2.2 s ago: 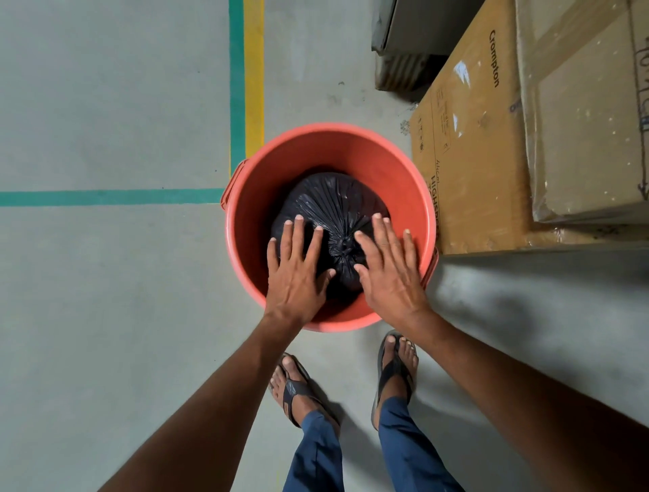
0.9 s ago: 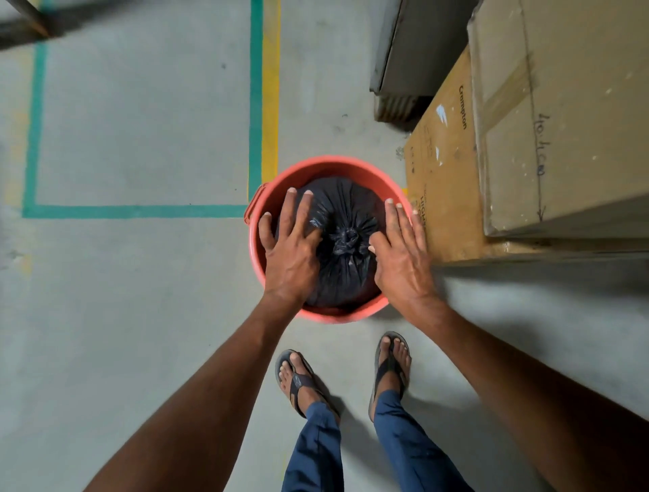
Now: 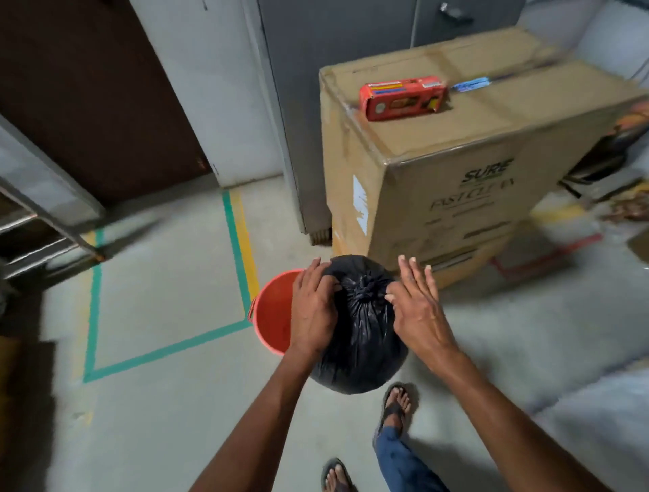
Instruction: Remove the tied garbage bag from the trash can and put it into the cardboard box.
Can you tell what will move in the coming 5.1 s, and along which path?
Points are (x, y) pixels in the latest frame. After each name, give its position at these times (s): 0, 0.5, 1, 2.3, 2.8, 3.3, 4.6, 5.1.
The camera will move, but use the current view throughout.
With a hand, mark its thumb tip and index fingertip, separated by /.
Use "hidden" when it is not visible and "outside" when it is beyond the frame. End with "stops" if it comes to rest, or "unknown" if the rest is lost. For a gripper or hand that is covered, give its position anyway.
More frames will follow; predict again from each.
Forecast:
tied full black garbage bag: (359, 325) (520, 350) outside outside outside outside outside outside
left hand: (327, 294)/(334, 284) (507, 289)/(521, 286) outside outside outside outside outside outside
right hand: (396, 301)/(391, 300) (594, 342)/(589, 324) outside outside outside outside outside outside

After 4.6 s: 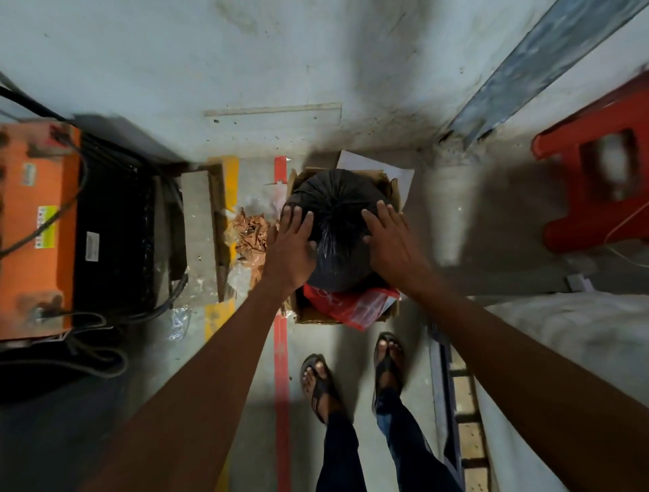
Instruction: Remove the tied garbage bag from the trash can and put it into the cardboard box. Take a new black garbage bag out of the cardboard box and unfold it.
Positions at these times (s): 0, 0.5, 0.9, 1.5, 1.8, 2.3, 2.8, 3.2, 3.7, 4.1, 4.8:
tied full black garbage bag: (339, 229) (328, 247) (328, 247) (328, 247) hidden hidden hidden hidden hidden hidden hidden
left hand: (310, 238)/(307, 206) (284, 321)/(254, 260) unknown
right hand: (368, 236)/(368, 206) (423, 356)/(455, 279) unknown

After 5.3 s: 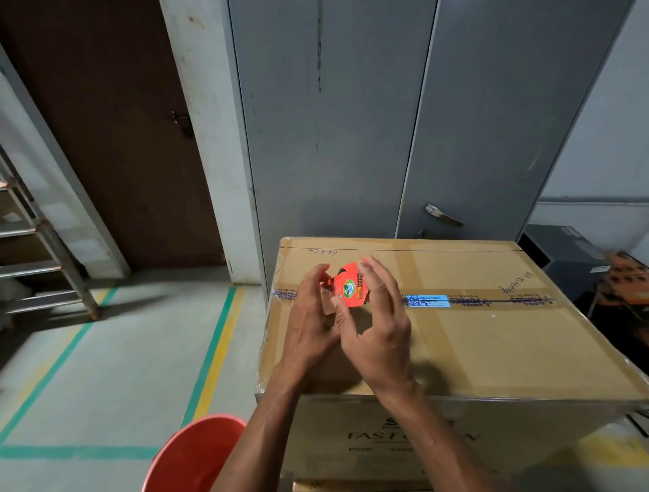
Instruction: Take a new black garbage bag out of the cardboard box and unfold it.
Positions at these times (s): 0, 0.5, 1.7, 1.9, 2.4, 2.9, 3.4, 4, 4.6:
small red garbage bag carton: (348, 285) (342, 287) (338, 279) (336, 278) (332, 280) (340, 295) (367, 296) (343, 305) (338, 320)
new black garbage bag: hidden hidden (337, 276) (337, 276) (337, 276) (350, 294) (396, 298) (454, 302) (388, 310)
left hand: (355, 309)/(330, 264) (342, 304)/(318, 270) (329, 305)/(323, 274) (330, 307)/(319, 272) (330, 311)/(326, 256) (337, 328)/(348, 274) (367, 319)/(370, 271) (380, 327)/(385, 283) (387, 335)/(374, 308)
right hand: (338, 298)/(363, 261) (336, 317)/(329, 298) (343, 286)/(348, 286) (340, 290)/(347, 253) (337, 292)/(345, 260) (349, 295)/(349, 290) (405, 293)/(409, 294) (465, 319)/(475, 283) (398, 335)/(410, 314)

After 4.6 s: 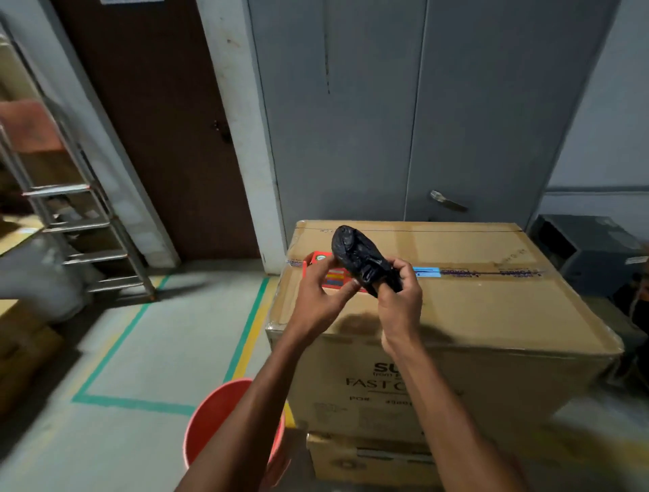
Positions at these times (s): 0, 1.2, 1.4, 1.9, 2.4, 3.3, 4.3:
new black garbage bag: (363, 260) (156, 314) (153, 314) (162, 343) (150, 341) (145, 369) (137, 375)
left hand: (361, 277)/(354, 259) (144, 326)/(148, 321) (143, 325)/(150, 321) (156, 334)/(166, 316) (151, 331)/(156, 298) (153, 321)/(160, 304) (152, 331)/(158, 339)
right hand: (372, 280)/(380, 262) (164, 324)/(182, 311) (160, 316)/(178, 307) (140, 319)/(164, 312) (155, 321)/(172, 309) (152, 321)/(171, 309) (159, 305)/(170, 291)

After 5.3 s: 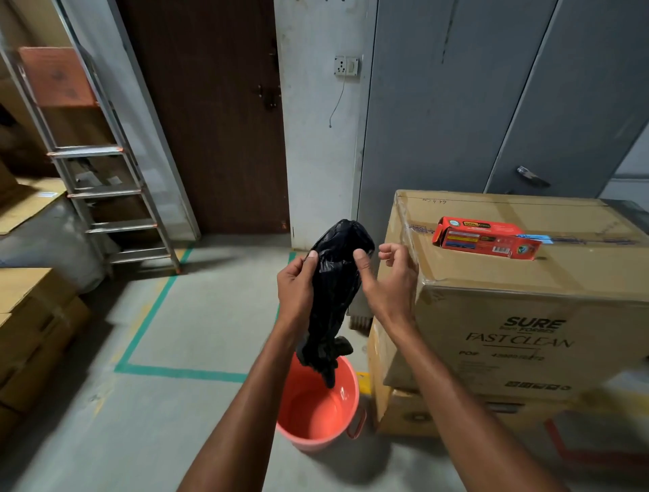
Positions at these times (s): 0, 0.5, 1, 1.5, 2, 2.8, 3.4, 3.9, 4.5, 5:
new black garbage bag: (331, 296) (338, 309) (336, 319) (316, 310) (299, 314) (281, 318) (317, 324) (299, 329) (296, 317) (303, 311)
left hand: (317, 254)/(325, 271) (306, 262)/(314, 274) (313, 272)/(318, 289) (307, 269)/(310, 274) (281, 260)/(283, 272) (284, 264)/(276, 267) (298, 283)/(299, 280) (294, 251)/(300, 258) (294, 242)/(289, 243) (291, 294)/(287, 294)
right hand: (360, 253)/(377, 252) (391, 261)/(397, 251) (368, 275)/(369, 284) (339, 268)/(329, 269) (331, 270)/(336, 277) (327, 278)/(325, 278) (341, 276)/(329, 286) (318, 274)/(334, 281) (331, 278)/(336, 303) (322, 280)/(321, 282)

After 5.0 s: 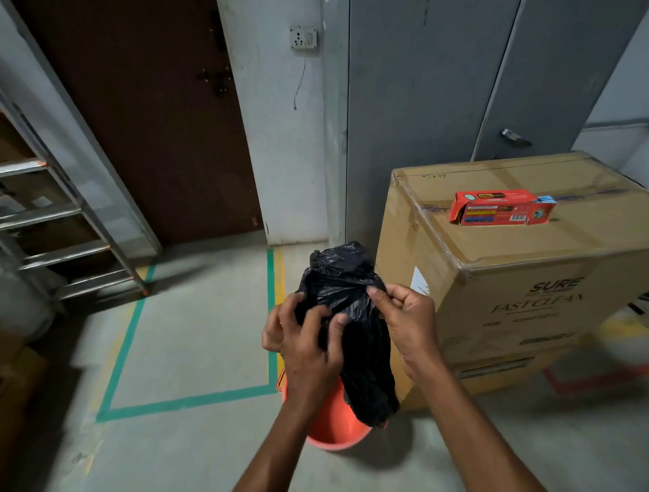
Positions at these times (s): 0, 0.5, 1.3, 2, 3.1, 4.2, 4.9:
new black garbage bag: (355, 330) (360, 331) (365, 351) (378, 361) (377, 394) (336, 415) (373, 427)
left hand: (339, 314)/(331, 312) (339, 311)/(342, 310) (312, 259)/(312, 269) (322, 267)/(327, 273) (381, 321)/(346, 306) (313, 248)/(322, 286) (377, 383)/(354, 316)
right hand: (368, 289)/(366, 292) (375, 287)/(389, 308) (397, 260)/(404, 302) (395, 224)/(389, 245) (395, 244)/(384, 262) (368, 296)/(369, 299) (425, 253)/(409, 291)

